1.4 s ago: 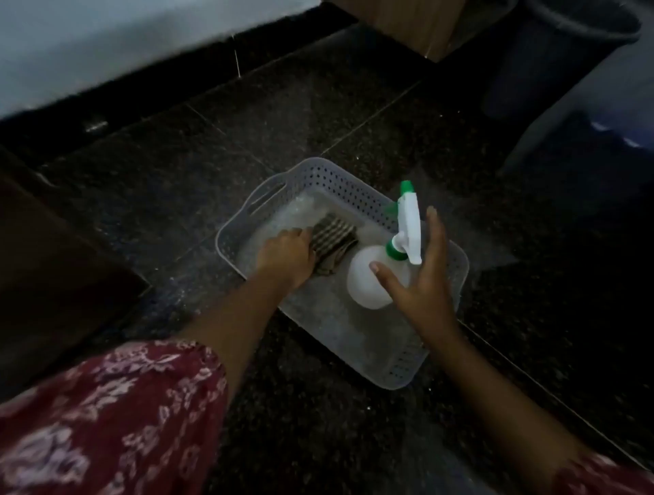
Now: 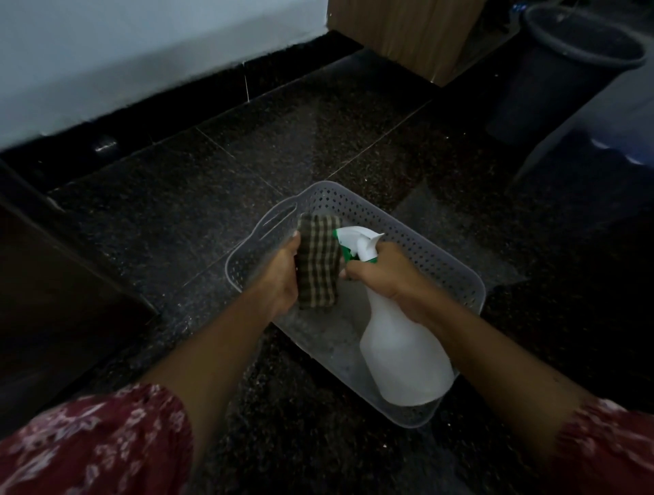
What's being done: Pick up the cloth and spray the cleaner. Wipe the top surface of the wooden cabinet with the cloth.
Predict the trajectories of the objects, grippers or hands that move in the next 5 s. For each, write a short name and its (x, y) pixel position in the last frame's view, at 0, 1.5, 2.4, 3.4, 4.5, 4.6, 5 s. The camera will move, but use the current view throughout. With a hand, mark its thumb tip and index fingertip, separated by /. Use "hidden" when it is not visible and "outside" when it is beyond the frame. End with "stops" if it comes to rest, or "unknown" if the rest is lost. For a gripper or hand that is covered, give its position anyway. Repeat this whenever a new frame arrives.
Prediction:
green checkered cloth: (318, 260) (321, 253) (321, 252) (322, 255) (286, 129) (128, 56) hidden
white spray bottle with green nozzle: (394, 332) (410, 334) (416, 342) (416, 298) hidden hidden hidden
left hand: (302, 232)/(331, 246) (304, 227)/(325, 236) (303, 230)/(323, 234) (304, 234)/(321, 237) (198, 26)/(289, 64) unknown
right hand: (342, 271)/(343, 245) (355, 270)/(356, 251) (355, 273)/(357, 249) (400, 264)/(401, 231) (270, 70)/(275, 104) outside/(159, 20) unknown

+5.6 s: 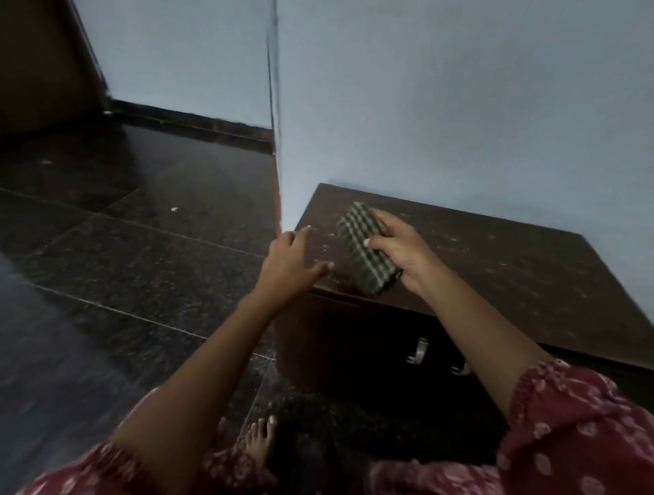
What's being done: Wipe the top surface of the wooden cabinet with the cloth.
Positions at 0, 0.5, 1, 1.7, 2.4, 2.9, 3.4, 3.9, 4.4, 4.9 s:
green checkered cloth: (366, 248) (300, 262) (308, 207) (320, 189) (321, 266) (332, 225) (352, 190) (338, 246) (363, 254) (370, 240)
left hand: (334, 261)/(308, 223) (289, 293)/(282, 224) (330, 240)/(300, 200) (314, 216)/(306, 209) (314, 232)/(304, 217) (318, 230)/(315, 212) (324, 231)/(316, 211) (322, 236)/(316, 218) (326, 238)/(320, 219) (345, 234)/(342, 216)
right hand: (366, 243)/(364, 211) (318, 269)/(294, 273) (320, 217)/(297, 210) (331, 196)/(313, 188) (338, 285)/(317, 284) (350, 230)/(323, 225) (363, 200)/(350, 194) (349, 263)/(323, 245) (375, 268)/(348, 245) (381, 251)/(356, 234)

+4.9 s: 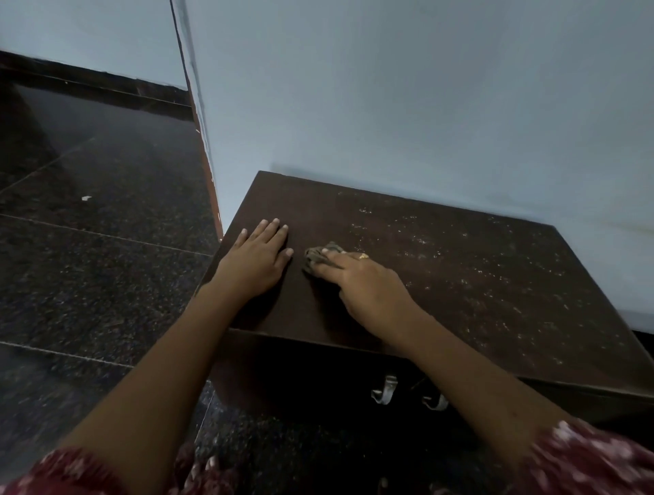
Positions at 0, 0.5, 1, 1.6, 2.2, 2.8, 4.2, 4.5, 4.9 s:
green checkered cloth: (322, 258) (331, 181) (341, 260) (373, 289) (368, 192) (397, 271) (442, 221) (456, 253) (511, 306)
left hand: (291, 246)/(287, 220) (300, 245)/(295, 216) (309, 254)/(302, 227) (334, 255)/(331, 227) (336, 255)/(332, 224) (383, 304)/(375, 245) (426, 217)/(436, 204) (437, 260)/(446, 241) (492, 301)/(500, 271)
right hand: (337, 272)/(303, 249) (341, 190)/(334, 189) (357, 294)/(326, 259) (401, 311)/(357, 283) (384, 209)/(362, 191) (416, 307)/(383, 266) (448, 232)/(444, 205) (456, 283)/(452, 245) (527, 340)/(512, 297)

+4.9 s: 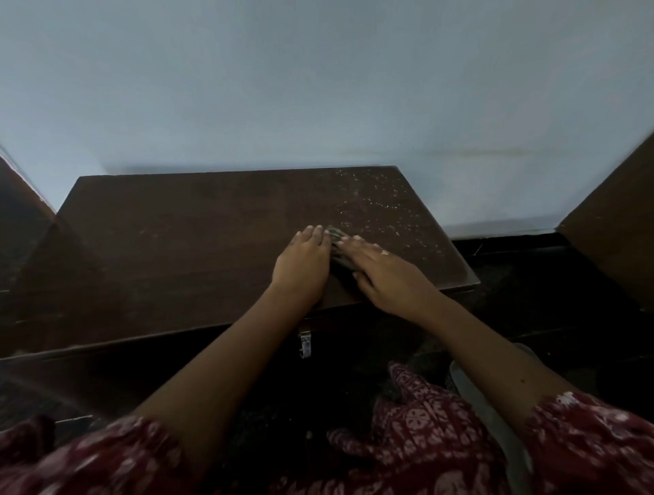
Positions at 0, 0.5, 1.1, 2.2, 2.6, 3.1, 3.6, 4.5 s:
green checkered cloth: (338, 246) (323, 244) (427, 250) (419, 217) (333, 188) (377, 212) (391, 169) (317, 177)
left hand: (319, 246)/(326, 217) (310, 258)/(314, 227) (418, 247)/(421, 220) (410, 222)/(419, 206) (321, 195)/(330, 185) (367, 216)/(380, 205) (381, 173)/(388, 161) (310, 172)/(312, 172)
right hand: (355, 271)/(339, 237) (341, 282)/(324, 250) (441, 266)/(422, 238) (428, 238)/(420, 216) (340, 208)/(335, 187) (389, 237)/(384, 210) (401, 186)/(392, 166) (332, 189)/(323, 168)

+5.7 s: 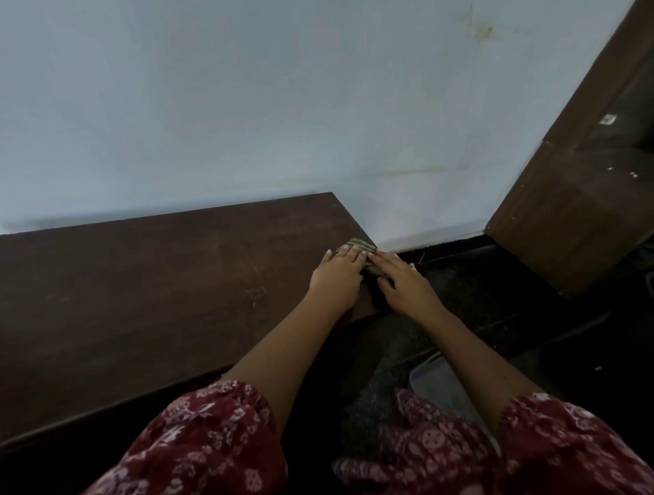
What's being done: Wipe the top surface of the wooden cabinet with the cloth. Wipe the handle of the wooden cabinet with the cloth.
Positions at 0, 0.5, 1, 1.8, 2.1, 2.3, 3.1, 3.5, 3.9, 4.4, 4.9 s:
green checkered cloth: (365, 255) (335, 280) (346, 279) outside outside outside outside (58, 267) (119, 340) (236, 365) outside
left hand: (357, 271)/(364, 244) (335, 296)/(334, 266) (337, 294)/(332, 260) outside outside outside outside (57, 286)/(51, 258) (115, 358)/(114, 325) (201, 400)/(207, 351) outside
right hand: (378, 278)/(367, 252) (350, 310)/(339, 278) (349, 300)/(339, 272) outside outside outside (3, 245)/outside (75, 288)/(59, 263) (140, 360)/(120, 325) (268, 376)/(254, 350) outside

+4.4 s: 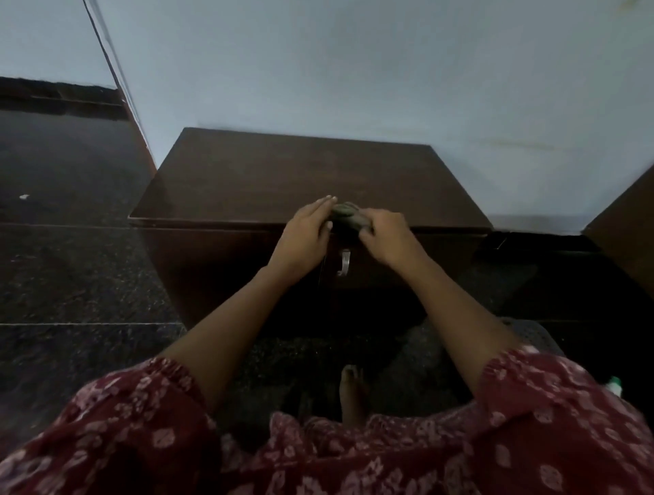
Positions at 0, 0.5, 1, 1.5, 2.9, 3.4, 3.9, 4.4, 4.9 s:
green checkered cloth: (347, 215) (343, 344) (347, 302) (346, 271) (346, 277) (344, 284) (347, 278) (347, 277) (325, 290)
left hand: (324, 226)/(331, 201) (326, 312)/(333, 321) (338, 271)/(340, 276) (339, 255)/(339, 260) (336, 270)/(338, 270) (334, 277)/(334, 278) (338, 272)/(341, 272) (338, 272)/(340, 275) (315, 285)/(317, 285)
right hand: (367, 228)/(358, 214) (348, 325)/(338, 326) (348, 274)/(359, 271) (348, 253)/(358, 253) (347, 269)/(354, 268) (344, 277)/(352, 276) (348, 268)/(357, 268) (348, 268)/(356, 269) (324, 282)/(334, 280)

